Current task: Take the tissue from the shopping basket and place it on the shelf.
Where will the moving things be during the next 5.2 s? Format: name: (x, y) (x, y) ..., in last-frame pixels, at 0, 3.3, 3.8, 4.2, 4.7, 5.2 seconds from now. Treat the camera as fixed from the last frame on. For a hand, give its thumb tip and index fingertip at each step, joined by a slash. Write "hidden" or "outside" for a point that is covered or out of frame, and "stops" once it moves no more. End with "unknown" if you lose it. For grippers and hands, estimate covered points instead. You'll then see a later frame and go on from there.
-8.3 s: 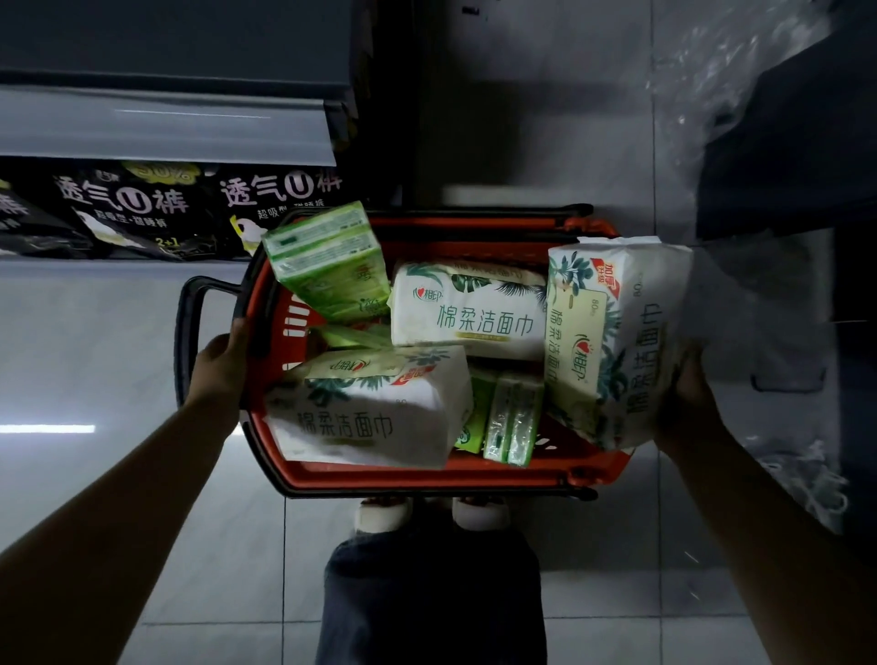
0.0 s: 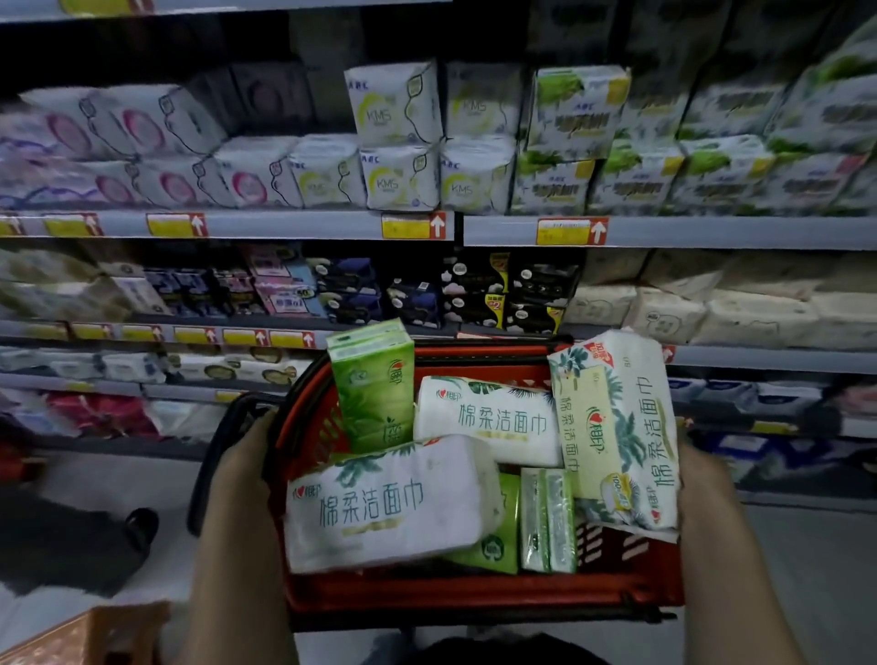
red shopping basket: hidden (414, 503) (294, 406) stops
leaf-print facial tissue pack: hidden (487, 497) (487, 490) (480, 491) (445, 428) (410, 298)

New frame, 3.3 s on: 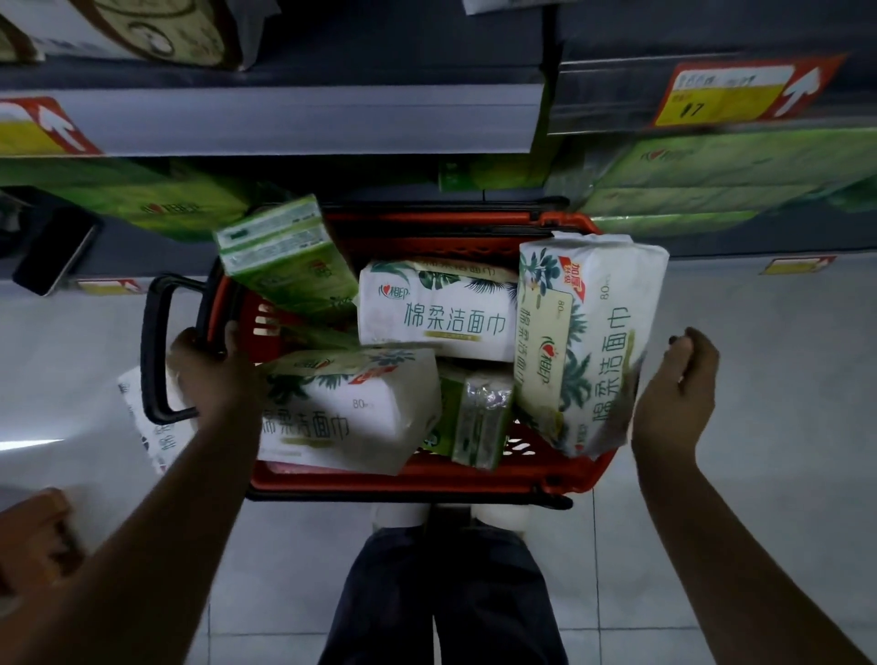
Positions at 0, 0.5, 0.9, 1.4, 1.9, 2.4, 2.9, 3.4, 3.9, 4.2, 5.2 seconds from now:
leaf-print facial tissue pack: (586, 343) (583, 326) (589, 346) (779, 180) hidden hidden hidden hidden hidden hidden hidden
left hand: (224, 326)/(207, 333) (325, 376)/(322, 375) (326, 413)/(330, 388) (61, 604)/(137, 467) unknown
right hand: (693, 346)/(689, 333) (530, 402)/(631, 368) (552, 432)/(657, 395) unknown

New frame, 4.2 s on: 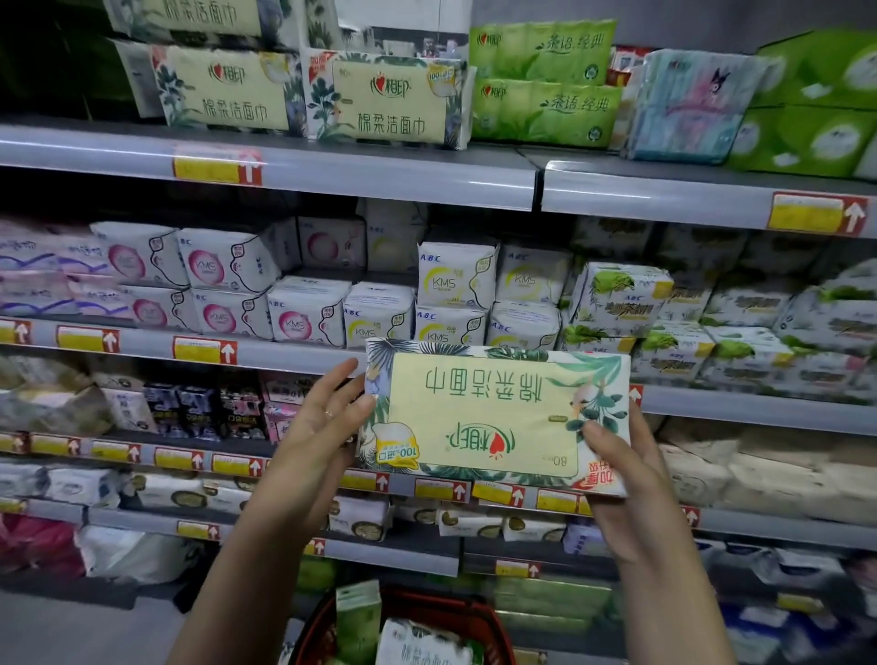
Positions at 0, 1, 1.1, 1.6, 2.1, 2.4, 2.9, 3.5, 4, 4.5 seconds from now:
leaf-print facial tissue pack: (493, 415) (464, 444) (461, 446) (392, 344) (448, 317) (491, 302) (433, 161) outside outside outside
left hand: (386, 408)/(368, 357) (446, 436)/(441, 278) (446, 426)/(423, 265) (327, 363)/(289, 298) (354, 362)/(357, 318) (391, 341)/(357, 304) (331, 201)/(324, 195) (285, 59)/(292, 58) outside/(314, 7) outside/(326, 12)
right hand: (563, 440)/(580, 385) (480, 416)/(423, 302) (471, 412)/(420, 301) (576, 353)/(577, 271) (575, 406)/(579, 321) (619, 378)/(609, 294) (525, 208)/(533, 169) (435, 52)/(465, 18) outside outside

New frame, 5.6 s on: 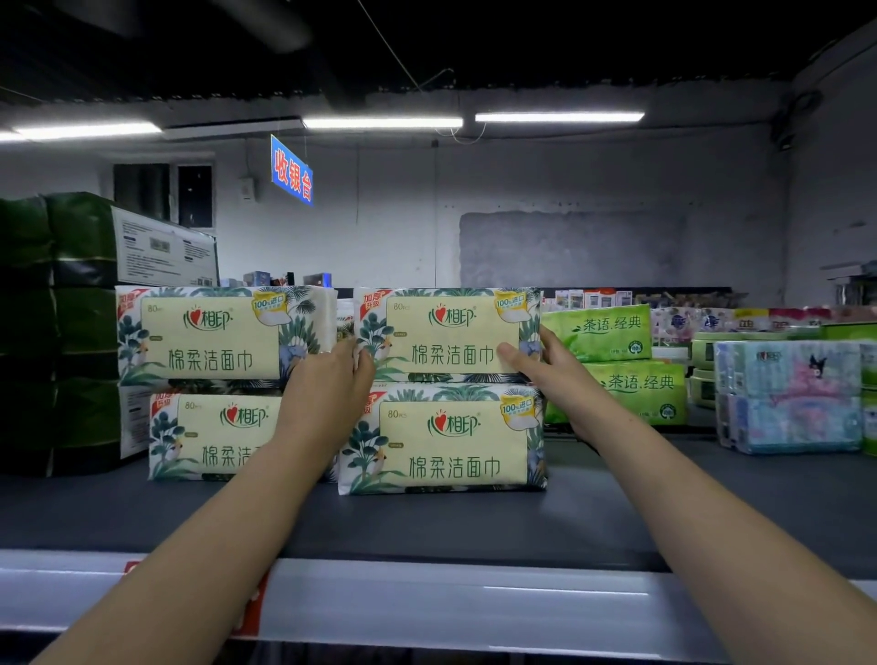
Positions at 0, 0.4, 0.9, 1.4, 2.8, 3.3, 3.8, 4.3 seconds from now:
left hand: (364, 345)/(357, 346) (353, 347)/(341, 352) (339, 353)/(324, 351) (350, 349)/(337, 349) outside outside outside unknown
right hand: (501, 339)/(522, 317) (511, 341)/(534, 322) (508, 354)/(527, 347) (518, 337)/(540, 339) outside outside unknown

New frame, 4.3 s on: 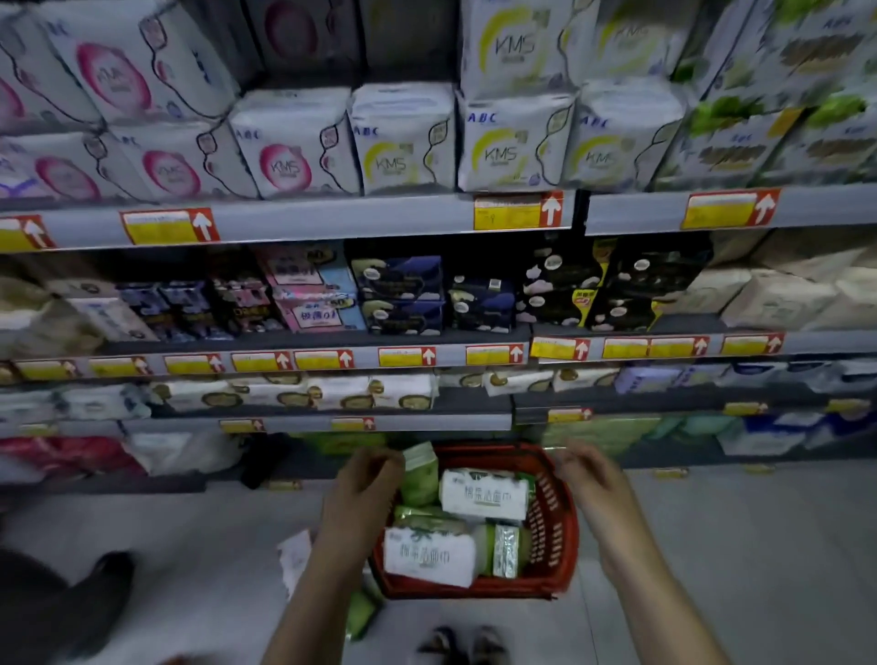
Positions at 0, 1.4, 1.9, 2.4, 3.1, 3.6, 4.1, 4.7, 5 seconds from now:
leaf-print facial tissue pack: (434, 551) hidden hidden (458, 508) (502, 454) (535, 406) (538, 345) (594, 362) (563, 269)

